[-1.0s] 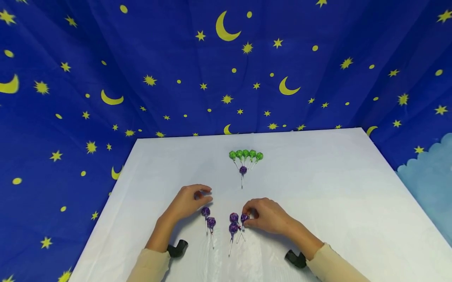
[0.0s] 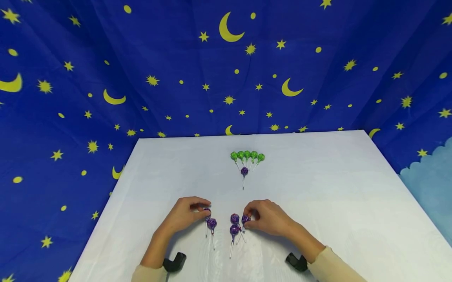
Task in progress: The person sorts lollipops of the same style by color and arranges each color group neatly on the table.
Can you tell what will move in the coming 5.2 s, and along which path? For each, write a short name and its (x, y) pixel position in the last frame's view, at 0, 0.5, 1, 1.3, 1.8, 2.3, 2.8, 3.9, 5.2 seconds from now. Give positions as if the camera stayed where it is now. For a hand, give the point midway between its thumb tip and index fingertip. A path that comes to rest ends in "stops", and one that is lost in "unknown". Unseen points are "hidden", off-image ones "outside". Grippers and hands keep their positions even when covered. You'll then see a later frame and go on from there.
purple lollipop: (246, 219) (245, 219) (245, 219) (249, 210) (253, 194) (254, 180) (253, 175) (251, 170) (250, 171)
right hand: (242, 222) (243, 223) (243, 220) (247, 212) (251, 194) (253, 179) (252, 174) (250, 169) (247, 181)

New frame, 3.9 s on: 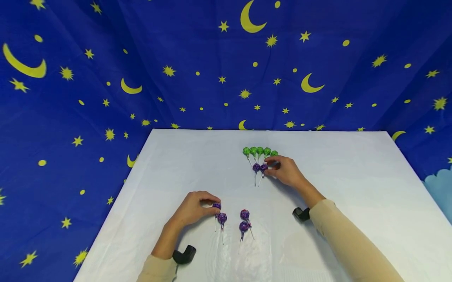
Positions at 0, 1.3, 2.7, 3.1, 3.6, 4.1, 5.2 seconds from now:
right hand: (263, 166) (260, 178) (246, 208) (243, 213) stops

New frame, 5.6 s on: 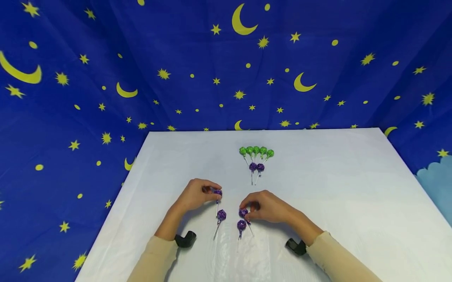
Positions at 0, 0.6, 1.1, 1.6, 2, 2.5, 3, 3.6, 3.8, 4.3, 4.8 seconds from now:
purple lollipop: (218, 193) (220, 187) (230, 178) (238, 169) (243, 168) stops
left hand: (219, 194) (222, 188) (231, 179) (238, 169) (244, 168) (246, 164) (248, 165) (249, 165) (248, 164) (246, 165) (238, 166)

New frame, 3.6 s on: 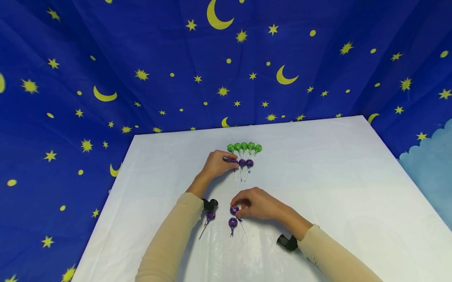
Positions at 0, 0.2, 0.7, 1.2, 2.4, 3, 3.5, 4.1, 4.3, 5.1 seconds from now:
left hand: (237, 162) (236, 161) (233, 162) (226, 163) (215, 173) (211, 177) (205, 189) (206, 208) (207, 209) (209, 211)

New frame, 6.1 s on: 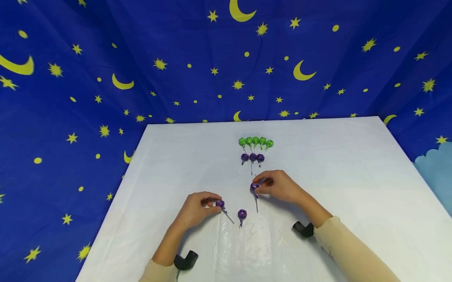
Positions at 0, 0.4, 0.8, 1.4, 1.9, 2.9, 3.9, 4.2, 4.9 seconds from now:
purple lollipop: (254, 187) (259, 178) (265, 171) (270, 164) (271, 162) stops
right hand: (253, 188) (259, 179) (264, 171) (269, 164) (269, 162) (267, 160) (262, 165) (257, 171) (247, 194)

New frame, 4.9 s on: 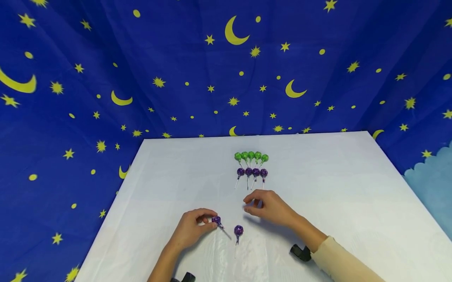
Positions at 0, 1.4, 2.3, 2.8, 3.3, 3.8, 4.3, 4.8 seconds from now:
purple lollipop: (216, 220) (217, 220) (216, 215) (218, 203) (223, 193) (226, 187) (228, 178) (230, 174)
left hand: (215, 221) (216, 221) (214, 215) (217, 204) (222, 193) (225, 186) (226, 178) (229, 174)
right hand: (243, 207) (237, 229) (239, 229) stops

